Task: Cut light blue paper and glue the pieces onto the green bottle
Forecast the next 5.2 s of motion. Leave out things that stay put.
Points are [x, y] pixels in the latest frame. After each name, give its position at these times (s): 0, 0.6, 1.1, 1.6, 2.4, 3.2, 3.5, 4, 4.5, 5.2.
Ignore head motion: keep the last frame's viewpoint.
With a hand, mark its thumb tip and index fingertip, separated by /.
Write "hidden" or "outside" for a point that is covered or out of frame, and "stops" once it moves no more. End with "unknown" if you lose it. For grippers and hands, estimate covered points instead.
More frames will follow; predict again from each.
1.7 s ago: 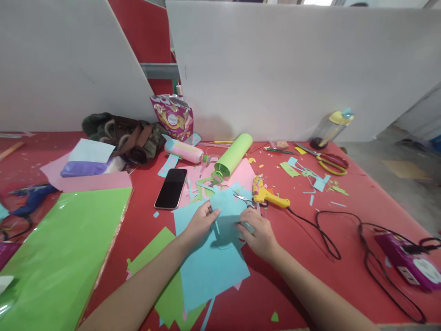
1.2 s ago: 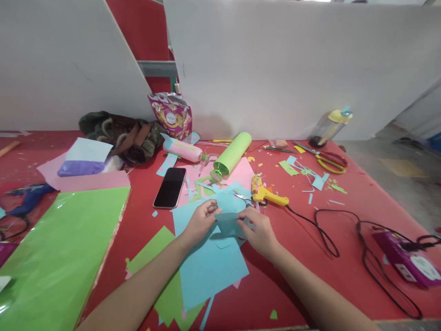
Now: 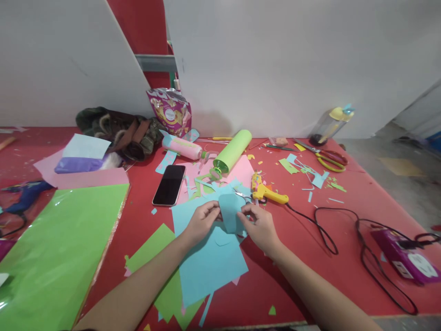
light blue paper cutout: [231, 213] [231, 215] [232, 217] [230, 222] [228, 238] [229, 237] [236, 218] [231, 210] [230, 220] [231, 225]
left hand: [224, 207]/[226, 211] [224, 208]/[222, 213] [223, 210]/[220, 208] [224, 206]/[220, 210] [231, 222]/[231, 224] [232, 224]/[233, 225] [231, 223]/[230, 221] [219, 208]/[214, 197] [225, 216]/[219, 208] [229, 220]/[222, 212]
right hand: [240, 212]/[241, 218] [240, 212]/[241, 215] [243, 213]/[242, 215] [238, 215]/[238, 216] [241, 215]/[240, 219] [242, 216]/[243, 220] [256, 203]/[256, 207] [253, 206]/[253, 199] [242, 215]/[239, 221] [238, 221]/[239, 210]

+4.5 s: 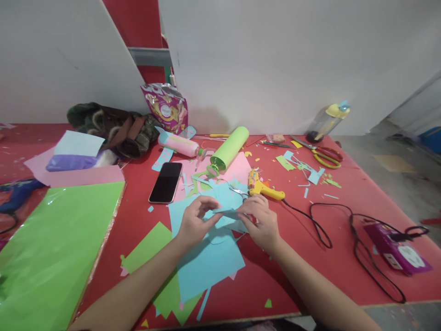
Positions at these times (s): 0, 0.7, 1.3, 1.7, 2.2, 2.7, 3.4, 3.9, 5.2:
light blue paper cutout: [227, 216] [228, 221] [217, 221] [213, 209] [202, 202] [205, 194] [207, 196] stops
yellow hot glue gun: [260, 188] [260, 188] [260, 188] [257, 187] [266, 179] [256, 195] [247, 204] [247, 205] [252, 201]
left hand: [222, 213]/[216, 205] [226, 217]/[218, 208] [216, 199]/[207, 197] [211, 198]/[203, 193] [204, 198]/[204, 197] [202, 197]/[202, 199] stops
right hand: [239, 211]/[236, 217] [235, 217]/[236, 206] [261, 197]/[260, 186] [267, 199]/[264, 186] [254, 196]/[255, 193] [243, 212]/[240, 207] [238, 218]/[243, 220] [238, 218]/[243, 221] [243, 211]/[247, 214]

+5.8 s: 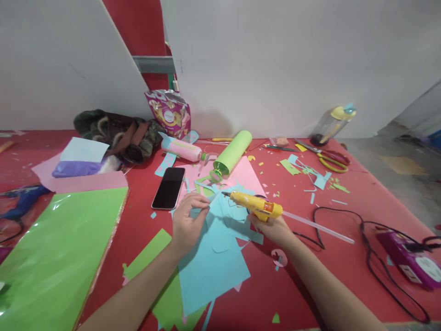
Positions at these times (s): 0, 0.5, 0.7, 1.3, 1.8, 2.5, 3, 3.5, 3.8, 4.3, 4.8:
light blue paper cutout: [215, 204] [214, 212] [218, 213] [234, 223] [266, 197] [270, 196] [269, 196] [264, 193] [256, 179] [250, 176] [252, 186]
green paper-wrapped bottle: [232, 154] [232, 154] [232, 154] [232, 154] [232, 154] [227, 146] [223, 140] [213, 171] [208, 194] [205, 196] [206, 198]
left hand: [207, 206]/[207, 210] [208, 200]/[198, 203] [210, 200]/[203, 205] [230, 219]/[220, 214] [218, 179]/[218, 175] unknown
right hand: [248, 216]/[255, 224] [264, 206]/[265, 190] [262, 206]/[262, 194] [242, 220]/[241, 225] [273, 196]/[268, 194] [278, 195]/[273, 191] [280, 194]/[281, 189] [272, 191]/[266, 189] [262, 177]/[254, 176] [257, 173]/[247, 171] [259, 182]/[248, 182]

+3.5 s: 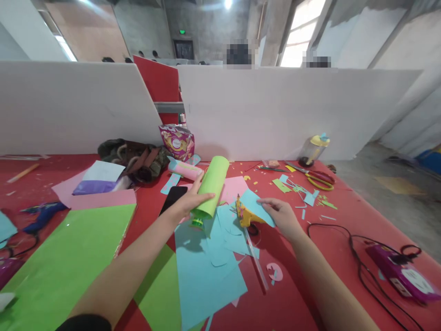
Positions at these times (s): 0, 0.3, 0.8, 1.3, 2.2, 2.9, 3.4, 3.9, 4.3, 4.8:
light blue paper cutout: [256, 207] [248, 195] [243, 192] [246, 201] [246, 200] [244, 200] [244, 201] [244, 202] [245, 213] [238, 216]
green paper-wrapped bottle: [212, 188] [207, 208] [205, 211] [205, 212] [208, 214] [206, 222] [206, 224] [205, 227] [204, 232] [205, 234]
left hand: [216, 193]/[206, 174] [215, 213]/[208, 196] [214, 199]/[207, 193] [214, 199]/[202, 183] [210, 194]/[206, 184] [216, 198]/[209, 182] [216, 200]/[210, 181] [217, 203]/[211, 182] [217, 213]/[214, 183] [218, 218]/[217, 184]
right hand: [262, 204]/[257, 203] [253, 192]/[247, 192] [249, 189]/[241, 188] [251, 197]/[242, 198] [252, 196]/[244, 196] [250, 195]/[241, 196] [249, 195]/[240, 196] [246, 192]/[240, 197] [243, 203]/[236, 205] [232, 208]/[235, 199]

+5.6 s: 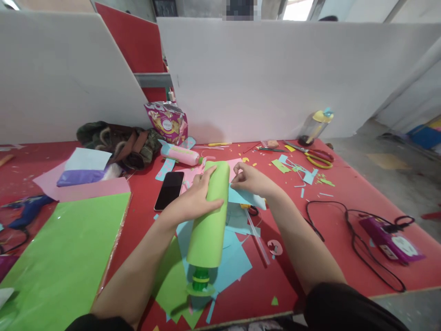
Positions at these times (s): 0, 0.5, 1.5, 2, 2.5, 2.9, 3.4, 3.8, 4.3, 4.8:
light blue paper cutout: [246, 198] [245, 199] [242, 197] [240, 197] [244, 198] [246, 200] [232, 174] [230, 175] [232, 175] [236, 171]
green paper-wrapped bottle: [209, 218] [208, 218] [207, 216] [208, 215] [208, 217] [208, 220] [208, 199] [214, 189] [213, 186] [216, 177]
left hand: [223, 201]/[216, 165] [223, 200]/[216, 166] [221, 200]/[214, 164] [222, 199]/[214, 164] [222, 202]/[217, 165] [223, 205]/[219, 168] [212, 184]/[199, 158] [211, 183]/[203, 169] [217, 216]/[211, 175] [213, 203]/[211, 170]
right hand: [231, 186]/[237, 175] [232, 186]/[236, 175] [229, 195]/[233, 179] [228, 194]/[233, 179] [233, 187]/[240, 174] [232, 189]/[238, 176] [249, 171]/[255, 165] [245, 171]/[248, 170] [230, 213]/[227, 203] [229, 202]/[226, 196]

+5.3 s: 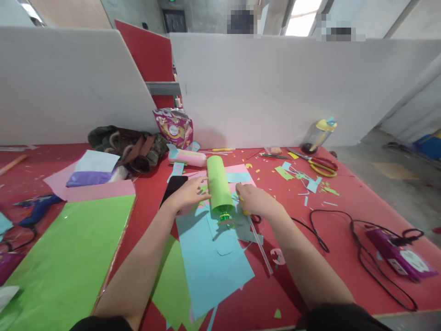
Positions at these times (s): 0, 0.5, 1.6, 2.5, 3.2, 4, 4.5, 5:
light blue paper cutout: [238, 177] [238, 177] [238, 177] [238, 177] [242, 168] [243, 166] stops
yellow hot glue gun: [245, 206] [249, 204] [266, 191] [271, 193] stops
green paper-wrapped bottle: [219, 187] [219, 187] [220, 187] [219, 185] [222, 174] [223, 170] stops
pink paper-wrapped bottle with blue wings: [189, 157] [190, 158] [178, 161] stops
left hand: [211, 195]/[211, 180] [201, 163]/[201, 156] [217, 179]/[212, 164] [229, 233]/[232, 219] [223, 214]/[227, 204] [225, 209]/[229, 200] [225, 207]/[230, 197] [217, 219]/[216, 203]
right hand: [244, 200]/[238, 196] [266, 209]/[258, 202] [281, 201]/[274, 197] [227, 211]/[214, 210] [230, 194]/[216, 191] [224, 195]/[214, 190] [226, 192]/[215, 187] [245, 198]/[231, 188]

